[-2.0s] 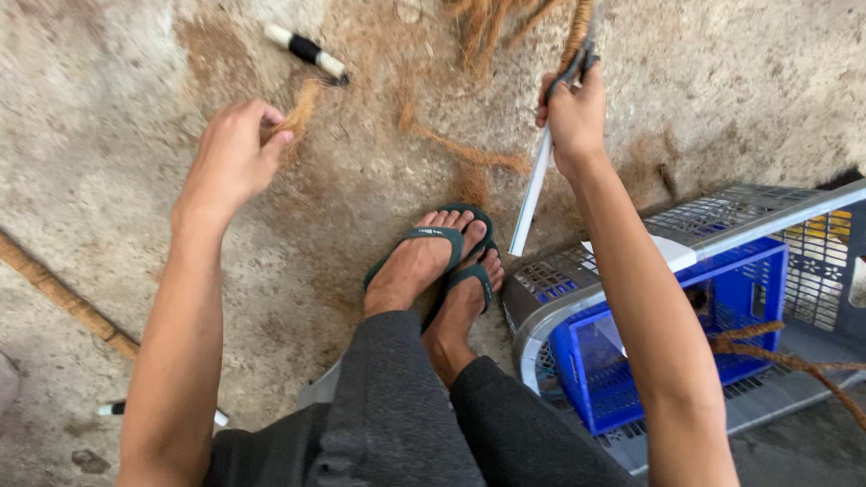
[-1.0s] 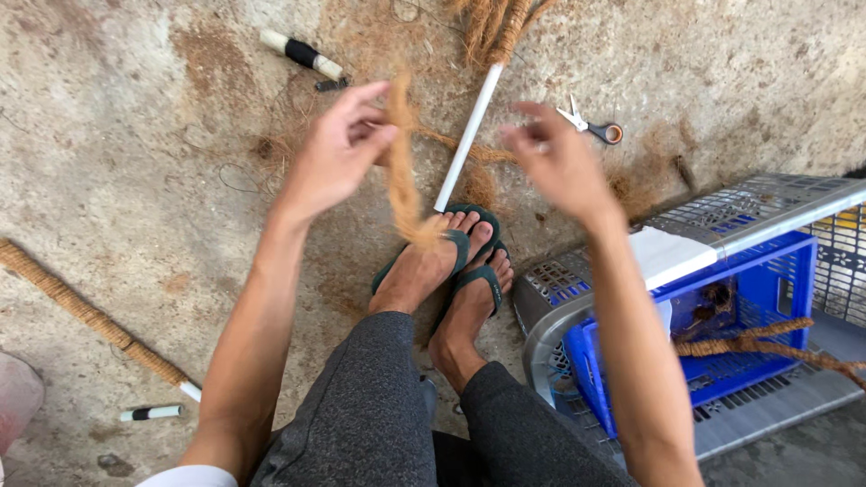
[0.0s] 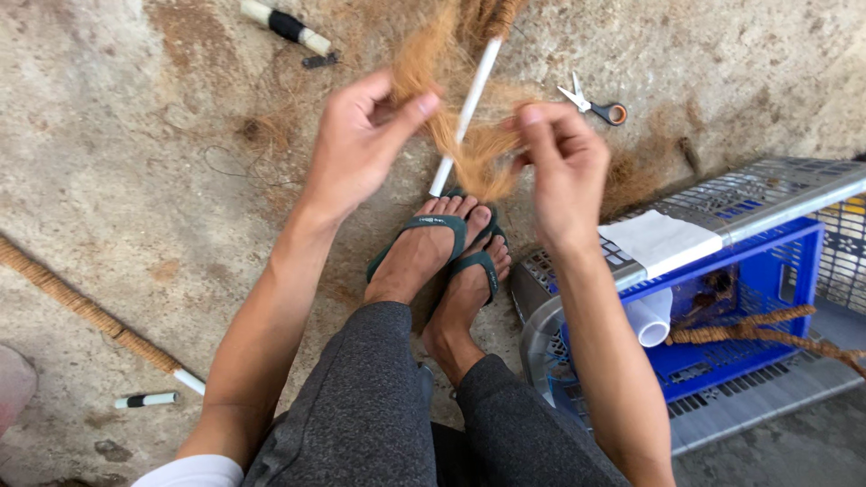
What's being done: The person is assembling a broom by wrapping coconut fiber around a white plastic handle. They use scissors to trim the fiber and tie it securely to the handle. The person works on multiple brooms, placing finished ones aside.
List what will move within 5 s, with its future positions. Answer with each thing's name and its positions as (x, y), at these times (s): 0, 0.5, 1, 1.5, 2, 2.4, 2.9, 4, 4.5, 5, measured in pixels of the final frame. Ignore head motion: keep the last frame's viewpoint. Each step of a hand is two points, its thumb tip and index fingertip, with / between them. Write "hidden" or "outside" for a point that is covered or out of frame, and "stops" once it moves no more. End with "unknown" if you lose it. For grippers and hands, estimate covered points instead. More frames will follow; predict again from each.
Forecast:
loose tuft of coconut fiber: (449, 122) (374, 89) (446, 111) (454, 113) (461, 133) (463, 138) (476, 143) (466, 117) (452, 110) (442, 121)
left hand: (426, 104)/(435, 97) (328, 67)/(347, 47) (445, 125)/(445, 118) (454, 135)/(440, 133) (455, 145)/(457, 135) (455, 158)/(463, 146) (462, 155)/(465, 151) (449, 122)/(451, 118) (435, 118)/(438, 111) (428, 127)/(428, 125)
right hand: (528, 115)/(516, 121) (604, 83)/(608, 61) (457, 155)/(467, 143) (452, 157)/(460, 145) (476, 144)/(471, 151) (473, 147)/(470, 134) (492, 122)/(498, 132) (490, 117)/(490, 126) (478, 120)/(476, 136) (476, 120)/(479, 127)

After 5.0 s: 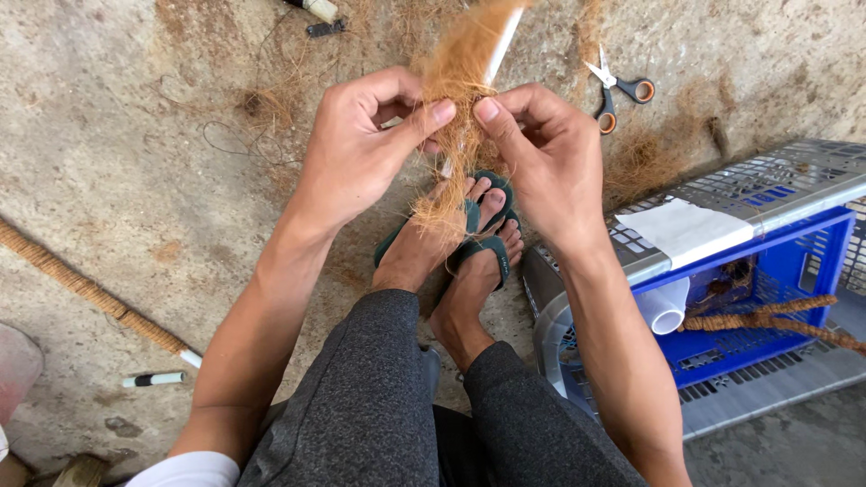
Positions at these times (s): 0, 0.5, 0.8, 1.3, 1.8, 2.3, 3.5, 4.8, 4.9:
loose tuft of coconut fiber: (457, 106) (426, 67) (439, 70) (452, 84) (539, 81) (548, 83) (601, 61) hidden hidden
left hand: (443, 111)/(443, 110) (416, 84)/(427, 67) (425, 88)/(434, 50) (462, 131)/(466, 75) (476, 147)/(475, 122) (470, 135)/(472, 100) (502, 142)/(498, 124) unknown
right hand: (493, 105)/(496, 112) (448, 173)/(445, 156) (487, 134)/(497, 119) (478, 131)/(498, 110) (503, 110)/(508, 103) (512, 105)/(515, 107) (549, 110)/(576, 105) unknown

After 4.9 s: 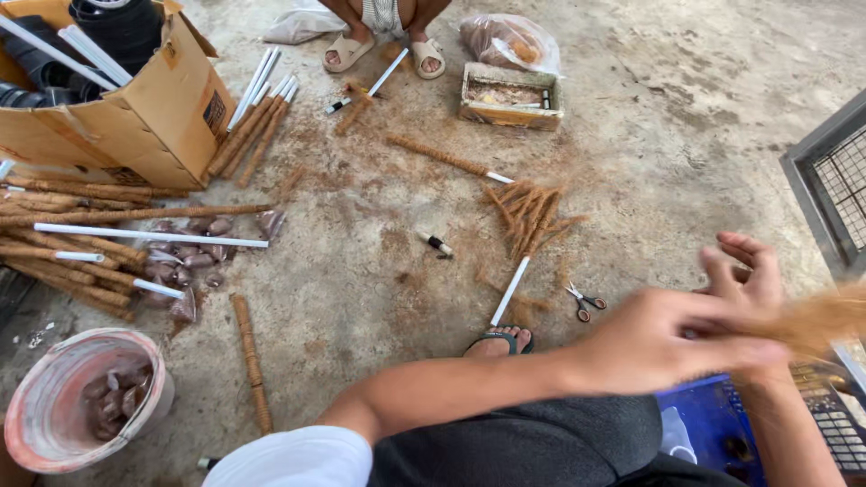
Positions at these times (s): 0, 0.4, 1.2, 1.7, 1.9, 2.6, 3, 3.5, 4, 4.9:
loose tuft of coconut fiber: (805, 325) (822, 409) (802, 350) (813, 337) (809, 338) (821, 331) (803, 326) (802, 327) (792, 333) (741, 280)
left hand: (749, 355)/(751, 348) (813, 418)/(800, 405) (740, 375)/(738, 369) (741, 359)/(730, 361) (732, 345)/(727, 351) (703, 304)/(701, 326) (723, 359)/(715, 326) (708, 353)/(701, 353) (716, 323)/(715, 321) (693, 324)/(690, 326)
right hand: (723, 250)/(728, 246) (831, 307)/(803, 283) (761, 356)/(709, 330) (785, 330)/(726, 318) (795, 327)/(735, 314) (846, 345)/(794, 310) (795, 326)/(738, 324) (800, 319)/(742, 313) (789, 321)/(732, 314) (701, 315)/(666, 323)

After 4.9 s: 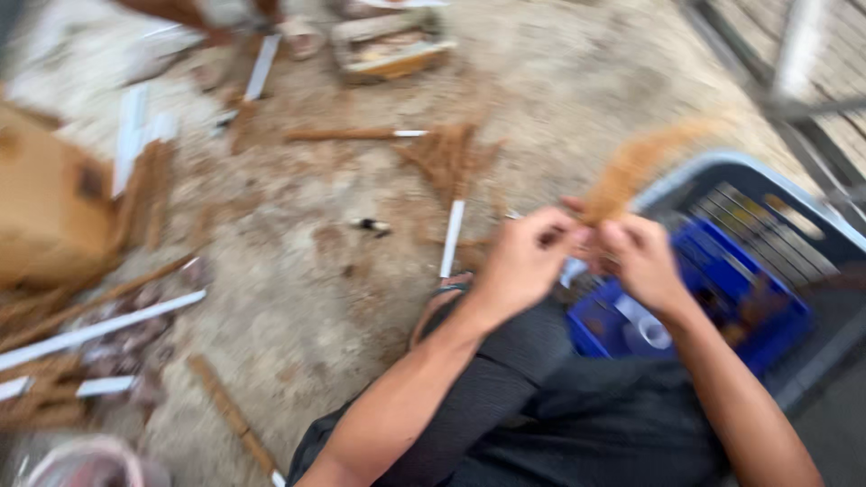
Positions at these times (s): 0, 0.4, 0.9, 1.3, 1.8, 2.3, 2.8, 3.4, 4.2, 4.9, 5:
loose tuft of coconut fiber: (629, 169) (648, 176) (583, 204) (572, 222) (554, 230) (549, 227) (554, 225) (598, 195) (554, 210) (557, 218) (557, 217)
left hand: (593, 231)/(594, 234) (597, 228)/(580, 204) (576, 205)/(574, 188) (568, 202)/(569, 173) (548, 190)/(544, 181) (478, 172)/(486, 154) (422, 185)/(435, 169) (366, 209)/(392, 207) (537, 189)/(531, 166) (522, 177)/(516, 164) (506, 172)/(500, 161)
right hand: (609, 216)/(587, 235) (616, 220)/(593, 235) (571, 264)/(561, 285) (569, 271)/(563, 293) (573, 277)/(570, 299) (574, 271)/(566, 290) (573, 262)/(562, 277) (589, 227)/(578, 243) (566, 265)/(556, 260) (565, 263)/(576, 266) (567, 260)/(584, 266)

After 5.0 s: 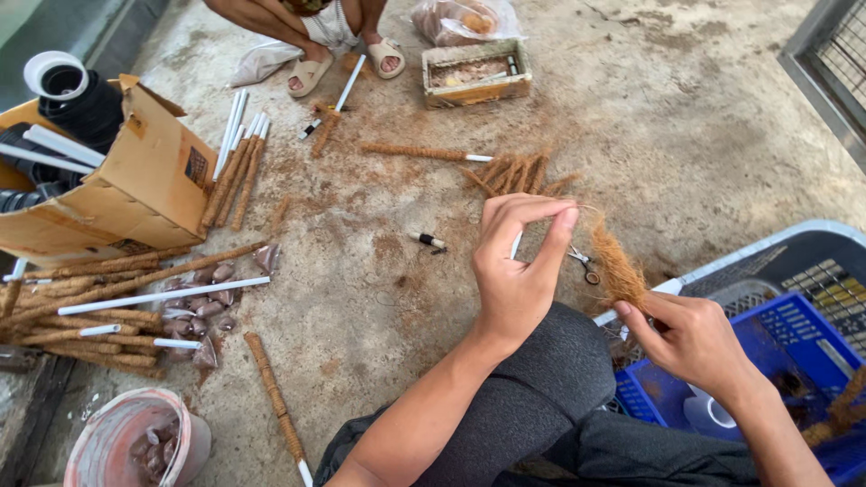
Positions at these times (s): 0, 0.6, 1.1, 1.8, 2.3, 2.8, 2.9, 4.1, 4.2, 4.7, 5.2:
loose tuft of coconut fiber: (616, 264) (638, 245) (647, 248) (659, 278) (694, 276) (697, 276) (688, 273) (665, 278) (657, 274) (679, 255) (616, 252)
left hand: (570, 216)/(565, 204) (527, 204)/(536, 193) (650, 280)/(647, 255) (659, 286)/(645, 271) (679, 294)/(668, 273) (686, 306)/(678, 291) (685, 303)/(671, 292) (659, 285)/(647, 285) (657, 289)/(652, 273) (665, 288)/(661, 275) (635, 271)/(632, 249)
right hand: (619, 308)/(637, 317) (631, 292)/(651, 307) (633, 315)/(638, 324) outside (799, 278)/(794, 241) (675, 336)/(671, 330) (677, 337)/(670, 330) (675, 330)/(667, 330) (674, 325)/(670, 324) (659, 324)/(652, 308) (672, 330)/(660, 308)

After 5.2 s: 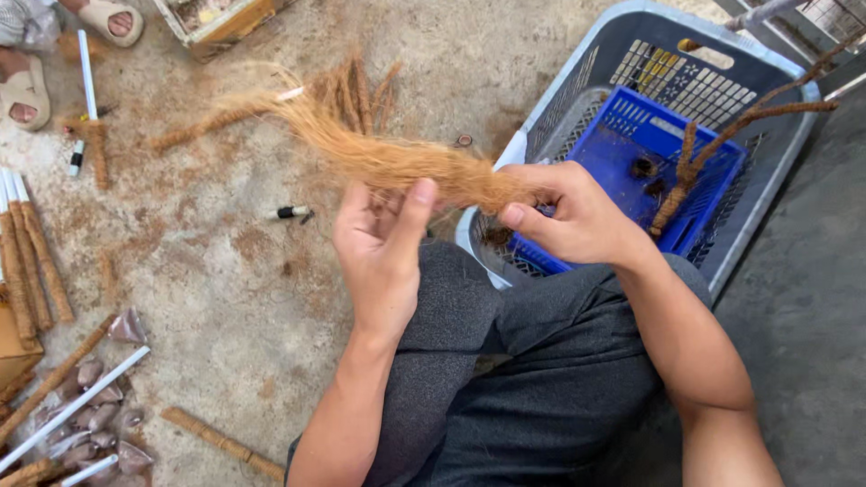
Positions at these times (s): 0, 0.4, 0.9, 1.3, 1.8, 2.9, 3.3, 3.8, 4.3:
loose tuft of coconut fiber: (406, 165) (417, 151) (467, 144) (470, 153) (495, 49) (464, 106) (475, 117) (481, 112) (489, 117)
left hand: (423, 184)/(414, 157) (449, 195)/(441, 164) (488, 197)/(480, 163) (482, 199)/(473, 170) (463, 191)/(449, 137) (471, 182)/(446, 142) (471, 175)/(458, 163) (480, 173)/(470, 176) (474, 179)/(459, 168)
right hand: (500, 212)/(483, 192) (486, 211)/(478, 195) (506, 193)/(509, 192) (498, 192)/(497, 189) (519, 128)/(512, 146) (500, 154)/(503, 173) (534, 143)/(509, 174) (520, 156)/(514, 183) (510, 160)/(517, 190)

